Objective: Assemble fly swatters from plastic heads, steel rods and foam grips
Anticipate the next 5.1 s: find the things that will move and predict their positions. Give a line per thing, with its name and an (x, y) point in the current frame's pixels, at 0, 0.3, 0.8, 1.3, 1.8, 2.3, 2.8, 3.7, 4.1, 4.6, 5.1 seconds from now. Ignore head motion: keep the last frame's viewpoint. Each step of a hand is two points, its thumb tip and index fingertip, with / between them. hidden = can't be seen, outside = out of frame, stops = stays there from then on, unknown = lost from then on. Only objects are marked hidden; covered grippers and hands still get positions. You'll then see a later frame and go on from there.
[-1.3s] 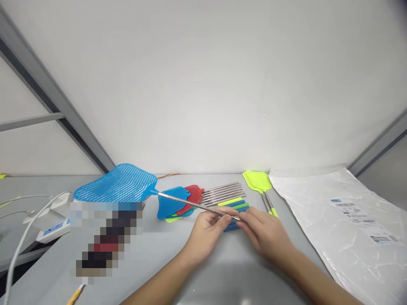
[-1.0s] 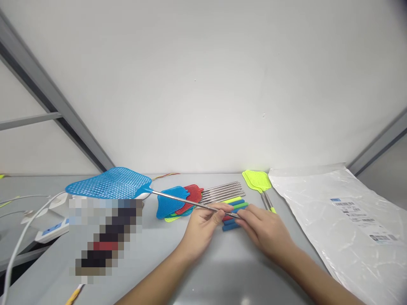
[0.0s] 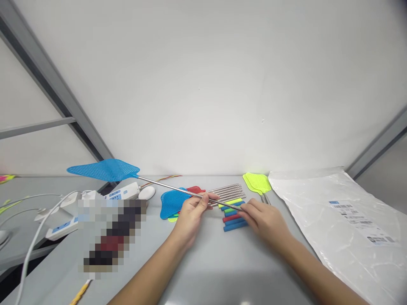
blue fly swatter with steel shaft and blue grip: (175, 189) (181, 191) (168, 189) (168, 190) (175, 194) (183, 191) (181, 178) (167, 178) (165, 181) (162, 172) (154, 170)
left hand: (209, 194)/(219, 198) (217, 200)/(223, 199) (203, 194)/(214, 198) (212, 197)/(224, 201) (215, 198)/(227, 201) (207, 191)/(219, 195) (213, 180)/(224, 189) (193, 176)/(204, 182) (222, 185)/(231, 188) (195, 174)/(203, 178) (185, 170)/(195, 173)
right hand: (241, 213)/(240, 212) (242, 214)/(241, 213) (244, 214)/(242, 213) (245, 214)/(244, 211) (241, 212)/(239, 210) (245, 207)/(242, 205) (249, 202)/(248, 202) (255, 199)/(254, 199) (256, 199)/(254, 197) (260, 195)/(260, 198) (267, 194)/(267, 194)

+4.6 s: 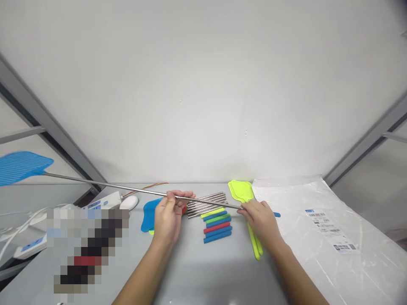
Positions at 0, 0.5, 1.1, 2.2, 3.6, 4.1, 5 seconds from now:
blue fly swatter with steel shaft and blue grip: (140, 191) (131, 188) (148, 197) (177, 200) (187, 198) (176, 197) (197, 203)
left hand: (174, 192)/(184, 195) (164, 189)/(175, 190) (186, 196)/(196, 195) (121, 190)/(131, 190) (138, 186)/(148, 188) (138, 188)/(150, 189) (121, 190)/(136, 189)
right hand: (240, 209)/(241, 211) (247, 207)/(248, 206) (253, 206)/(253, 205) (264, 201)/(269, 213) (261, 202)/(271, 215) (257, 203)/(266, 216) (270, 203)/(278, 217)

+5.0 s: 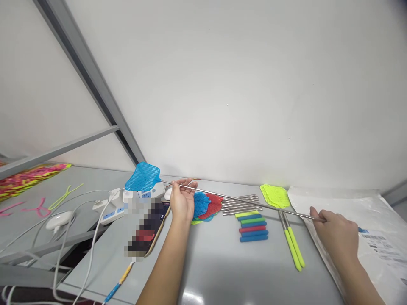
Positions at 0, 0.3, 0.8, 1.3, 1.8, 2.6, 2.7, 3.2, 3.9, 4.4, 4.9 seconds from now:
blue fly swatter with steel shaft and blue grip: (235, 200) (242, 200) (239, 202) (243, 202) (242, 203) (255, 205) (253, 205) (240, 202) (240, 205) (245, 206) (231, 202)
left hand: (173, 181)/(184, 181) (191, 182)/(200, 185) (165, 183)/(178, 179) (185, 183)/(197, 183) (183, 185)/(195, 185) (212, 189)/(223, 185) (205, 188)/(216, 181) (191, 184)/(198, 180) (203, 185)/(208, 184) (219, 190)/(225, 191) (201, 183)/(208, 185)
right hand: (312, 212)/(322, 228) (311, 212)/(321, 228) (304, 211)/(314, 226) (291, 211)/(298, 223) (290, 209)/(297, 222) (287, 210)/(292, 220) (284, 212)/(288, 219) (281, 218)/(283, 218) (273, 222)/(279, 229) (271, 222)/(276, 227) (271, 227)/(277, 232)

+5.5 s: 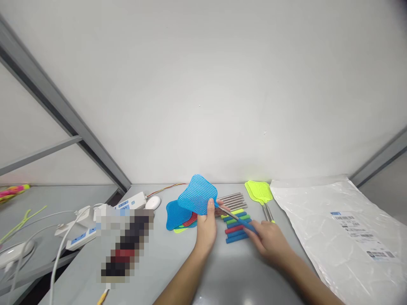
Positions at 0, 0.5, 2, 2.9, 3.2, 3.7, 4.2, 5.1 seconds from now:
blue fly swatter with steel shaft and blue grip: (226, 211) (227, 210) (267, 207) (269, 208) (273, 208) (273, 208) (266, 208) (265, 207)
white plastic mailing bag: (352, 239) (352, 239) (352, 239) (371, 248) (377, 251) (336, 232) stops
left hand: (212, 201)/(221, 202) (223, 205)/(233, 204) (247, 228)/(256, 225) (296, 261)/(292, 234) (290, 253)/(290, 239) (291, 257)/(283, 222) (285, 255)/(279, 220) (190, 211)/(192, 203)
right hand: (247, 230)/(249, 231) (251, 228)/(248, 228) (278, 221)/(282, 230) (294, 220)/(294, 213) (298, 217)/(295, 210) (273, 210)/(278, 215) (267, 210)/(273, 213) (232, 234)/(239, 239)

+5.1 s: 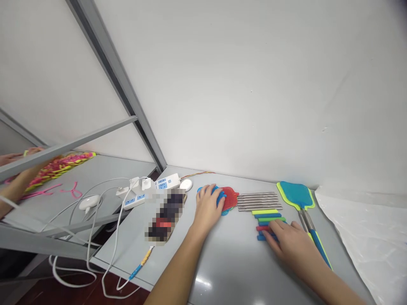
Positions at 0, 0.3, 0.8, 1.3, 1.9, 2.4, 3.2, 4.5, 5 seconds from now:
blue plastic swatter head: (209, 197) (210, 198) (209, 197) (210, 196) (214, 203) (223, 252) (229, 259) (230, 255) (232, 250)
steel rod: hidden hidden hidden (251, 192) (251, 187) (272, 218) (274, 248) (271, 246) (270, 237)
left hand: (223, 197)/(224, 190) (227, 196)/(229, 194) (226, 195)/(228, 194) (225, 194)/(226, 193) (218, 191)/(220, 193) (247, 243)/(246, 238) (257, 251)/(257, 255) (256, 235)/(256, 239) (247, 232)/(265, 233)
right hand: (265, 230)/(272, 236) (267, 234)/(274, 239) (271, 209)/(274, 213) (259, 188)/(257, 192) (262, 186)/(261, 188) (287, 226)/(287, 225) (289, 255)/(293, 252) (288, 253)/(287, 249) (294, 247)/(278, 234)

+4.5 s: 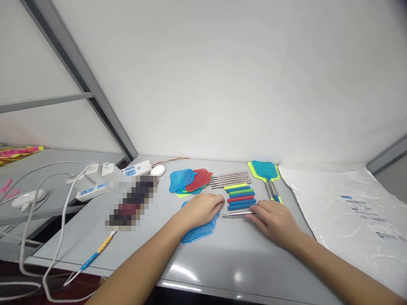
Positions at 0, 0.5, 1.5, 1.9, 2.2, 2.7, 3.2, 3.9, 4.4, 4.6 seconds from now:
steel rod: (238, 213) (235, 203) (229, 193) (232, 196) (228, 192) (230, 190) (229, 191) (231, 196) (232, 185) (233, 188)
blue foam grip: (240, 207) (240, 207) (240, 207) (241, 207) (254, 196) (257, 188) (257, 191) (251, 199) (263, 195) (263, 197)
left hand: (223, 204)/(224, 210) (213, 202)/(230, 200) (220, 196)/(215, 200) (224, 199)/(219, 203) (218, 194)/(216, 198) (218, 192)/(218, 196) (217, 192)/(216, 196) (230, 198)/(229, 198) (223, 184)/(222, 174) (225, 188)/(223, 186)
right hand: (251, 216)/(252, 213) (255, 208)/(242, 200) (254, 207)/(250, 203) (253, 207)/(251, 204) (262, 195)/(258, 192) (269, 188)/(262, 185) (269, 191)/(261, 188) (262, 202)/(255, 197) (268, 199)/(263, 196) (267, 199)/(262, 195)

